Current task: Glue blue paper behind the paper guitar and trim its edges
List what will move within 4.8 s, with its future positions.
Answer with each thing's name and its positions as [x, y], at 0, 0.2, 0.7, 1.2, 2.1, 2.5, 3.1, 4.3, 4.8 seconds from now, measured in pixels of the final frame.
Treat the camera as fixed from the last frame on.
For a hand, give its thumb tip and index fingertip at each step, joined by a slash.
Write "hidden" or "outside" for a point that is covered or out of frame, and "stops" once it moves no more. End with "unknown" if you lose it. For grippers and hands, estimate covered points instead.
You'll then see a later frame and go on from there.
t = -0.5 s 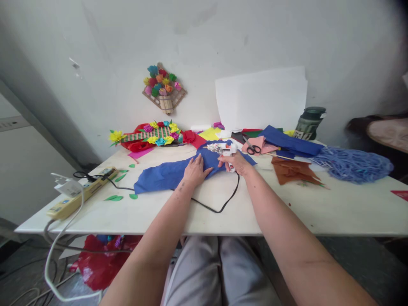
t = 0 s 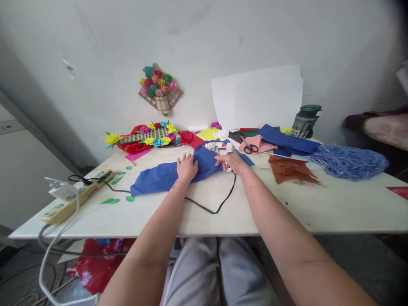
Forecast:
left hand: [196, 161]/[194, 155] [198, 161]/[194, 154] [200, 161]/[191, 155] [200, 160]/[191, 153] [211, 162]/[199, 156] [209, 160]/[196, 155] [212, 162]/[198, 155] [212, 161]/[197, 155] [197, 163]/[188, 150]

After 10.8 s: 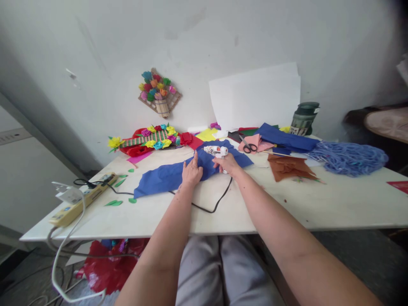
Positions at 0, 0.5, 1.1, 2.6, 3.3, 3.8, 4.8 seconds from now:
left hand: [199, 167]/[196, 152] [199, 167]/[196, 152] [200, 167]/[197, 150] [201, 166]/[195, 150] [208, 163]/[197, 151] stops

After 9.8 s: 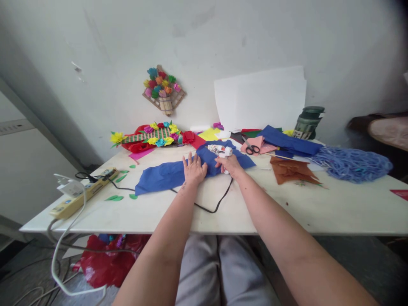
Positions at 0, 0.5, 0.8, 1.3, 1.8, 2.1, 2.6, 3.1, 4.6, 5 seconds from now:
left hand: [206, 163]/[201, 156] [205, 163]/[200, 156] [204, 162]/[202, 157] [206, 162]/[204, 157] [204, 162]/[200, 156] [206, 163]/[203, 157] [209, 164]/[204, 159] [205, 164]/[202, 158] [204, 164]/[199, 155] [191, 164]/[184, 151]

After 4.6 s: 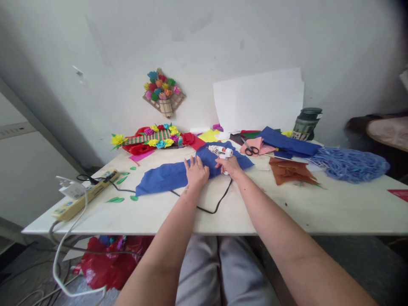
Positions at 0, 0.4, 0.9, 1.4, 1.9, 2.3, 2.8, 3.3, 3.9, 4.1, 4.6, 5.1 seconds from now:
left hand: [204, 166]/[199, 157] [191, 165]/[184, 153] [202, 167]/[197, 153] [204, 167]/[200, 151] [202, 165]/[198, 152] [203, 166]/[199, 151] [204, 167]/[202, 151] [204, 166]/[201, 151] [205, 167]/[201, 151] [203, 166]/[199, 152] [203, 168]/[200, 153] [205, 170]/[202, 153]

